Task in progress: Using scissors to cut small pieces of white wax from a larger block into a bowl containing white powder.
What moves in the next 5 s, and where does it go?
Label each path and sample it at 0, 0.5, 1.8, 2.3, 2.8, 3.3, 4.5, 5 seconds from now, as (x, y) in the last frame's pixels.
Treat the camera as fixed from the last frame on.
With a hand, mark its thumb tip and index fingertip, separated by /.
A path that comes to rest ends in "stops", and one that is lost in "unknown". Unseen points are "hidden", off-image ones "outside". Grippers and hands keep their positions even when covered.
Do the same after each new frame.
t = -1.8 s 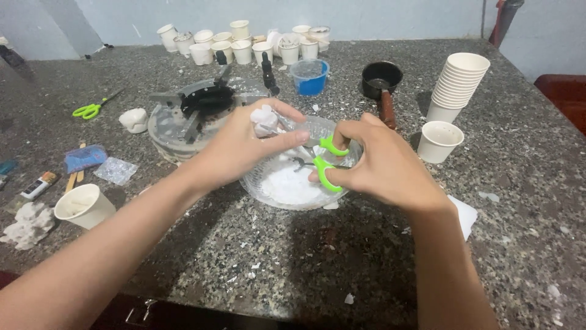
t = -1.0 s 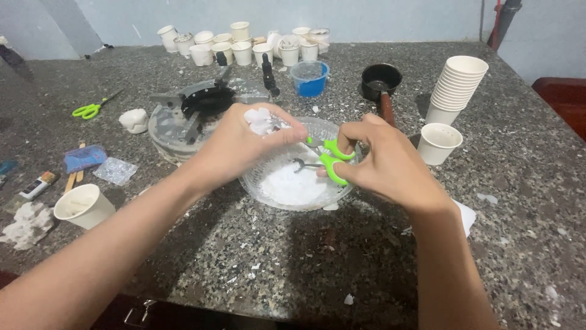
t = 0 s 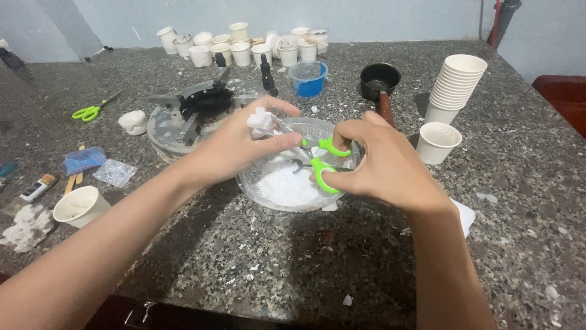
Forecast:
green-handled scissors: (309, 151) (311, 148) (309, 151) (312, 148) (311, 148) (309, 147) (315, 130) (288, 144)
white wax chunk: (260, 122) (259, 120) (261, 118) (261, 117) (254, 120) (251, 119) (258, 126) (218, 213)
left hand: (301, 139)/(301, 116) (300, 134)/(301, 129) (301, 134)/(303, 116) (303, 134)/(308, 119) (301, 137)/(305, 126) (297, 133)/(300, 128) (281, 134)/(277, 131) (230, 222)/(258, 214)
right hand: (323, 178)/(343, 160) (331, 171)/(346, 160) (325, 179)/(343, 159) (334, 175)/(346, 158) (334, 170)/(342, 159) (334, 167)/(341, 162) (336, 154)/(341, 145) (306, 169)/(314, 159)

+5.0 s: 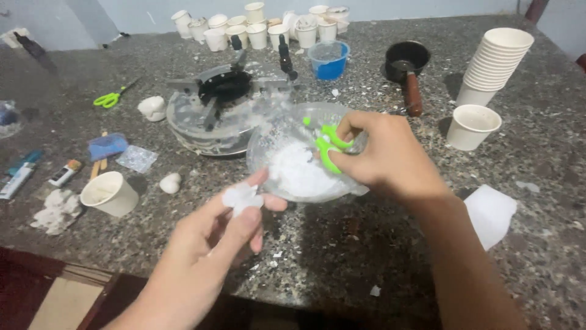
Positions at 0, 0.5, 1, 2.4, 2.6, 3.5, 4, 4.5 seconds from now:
green-handled scissors: (311, 127) (304, 140) (300, 147) (297, 148) (297, 149) (297, 150) (295, 150) (320, 120)
white wax chunk: (242, 199) (219, 249) (217, 260) (226, 269) (225, 270) (226, 269) (220, 249) (241, 71)
left hand: (255, 208)/(282, 200) (211, 232)/(252, 225) (212, 236)/(248, 238) (226, 241)/(261, 252) (225, 241)/(259, 253) (227, 241)/(259, 254) (223, 220)/(255, 228) (252, 78)/(254, 90)
right hand: (330, 153)/(338, 144) (324, 162)/(342, 156) (324, 167)/(334, 161) (321, 169)/(335, 167) (322, 170)/(337, 166) (320, 170)/(332, 168) (319, 171)/(334, 169) (336, 147)/(351, 143)

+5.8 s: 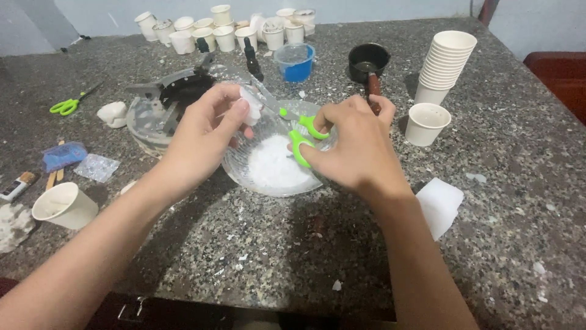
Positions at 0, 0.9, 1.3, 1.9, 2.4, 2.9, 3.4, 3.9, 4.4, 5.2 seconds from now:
green-handled scissors: (287, 119) (293, 133) (292, 137) (289, 135) (290, 125) (292, 135) (289, 135) (285, 128) (289, 144) (280, 138)
white wax chunk: (250, 104) (243, 103) (241, 107) (235, 104) (240, 101) (249, 100) (239, 106) (241, 95) (245, 109) (235, 86)
left hand: (245, 103)/(253, 107) (237, 101)/(254, 96) (232, 103)/(253, 102) (224, 91)/(251, 96) (228, 83)/(252, 104) (233, 92)/(253, 90) (220, 93)/(248, 95) (221, 81)/(252, 81) (233, 98)/(248, 97) (221, 79)/(247, 90)
right hand: (298, 144)/(315, 139) (314, 157)/(333, 148) (315, 157)/(331, 150) (309, 156)/(330, 149) (306, 150)/(329, 146) (311, 153)/(331, 148) (315, 164)/(327, 155) (310, 162)/(310, 158) (314, 173)/(330, 162) (279, 173)/(295, 178)

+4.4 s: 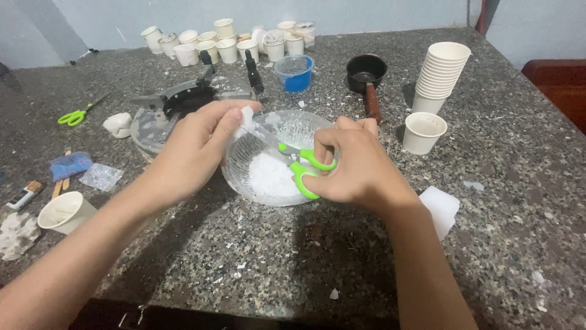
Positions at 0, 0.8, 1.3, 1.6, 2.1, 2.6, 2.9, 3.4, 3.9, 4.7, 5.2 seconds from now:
green-handled scissors: (287, 153) (277, 147) (281, 146) (281, 147) (290, 142) (292, 141) (290, 143) (291, 145) (292, 146) (288, 148) (288, 150)
white wax chunk: (244, 120) (234, 98) (227, 113) (234, 120) (235, 113) (232, 116) (229, 114) (241, 118) (240, 121) (237, 123) (232, 128)
left hand: (232, 109)/(248, 108) (221, 92)/(247, 102) (210, 92)/(235, 96) (220, 94)/(240, 101) (238, 119)/(250, 99) (243, 124)/(240, 100) (230, 116)/(238, 98) (226, 108)/(250, 104) (253, 119)/(254, 124) (264, 126)/(260, 132) (263, 129)/(260, 133)
right hand: (312, 181)/(328, 171) (276, 182)/(292, 186) (284, 167)/(295, 159) (289, 171)/(301, 159) (306, 173)/(317, 155) (315, 164)/(326, 156) (314, 166)/(327, 160) (307, 171)/(320, 154) (304, 175)/(320, 158) (296, 177)/(318, 161) (293, 178)/(317, 165)

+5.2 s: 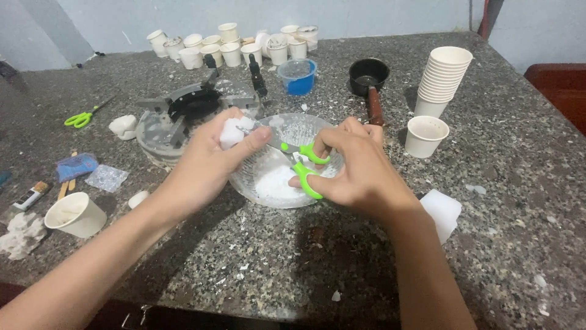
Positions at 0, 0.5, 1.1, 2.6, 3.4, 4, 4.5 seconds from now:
white wax chunk: (235, 131) (234, 129) (223, 121) (232, 132) (229, 131) (225, 128) (232, 134)
left hand: (266, 132)/(263, 137) (268, 131)/(262, 143) (232, 110)/(255, 119) (257, 140)/(244, 142) (259, 134)/(246, 143) (262, 130)/(240, 147) (266, 147)/(252, 147)
right hand: (295, 181)/(319, 168) (299, 177)/(325, 171) (317, 169)/(337, 162) (303, 182)/(325, 174) (309, 184)/(329, 174) (308, 183)/(330, 177) (301, 191)/(324, 171)

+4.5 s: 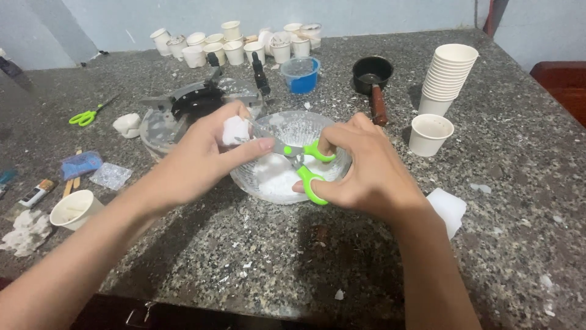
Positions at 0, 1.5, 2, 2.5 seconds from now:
green-handled scissors: (293, 156) (311, 133) (320, 123) (319, 125)
white wax chunk: (235, 131) (252, 120) (250, 128) (255, 144)
left hand: (270, 145)/(255, 145) (278, 149)/(264, 132) (262, 133)/(268, 126) (268, 156)/(271, 132)
right hand: (304, 188)/(328, 168) (335, 156)/(344, 151) (341, 151)/(349, 147) (340, 152)/(350, 148)

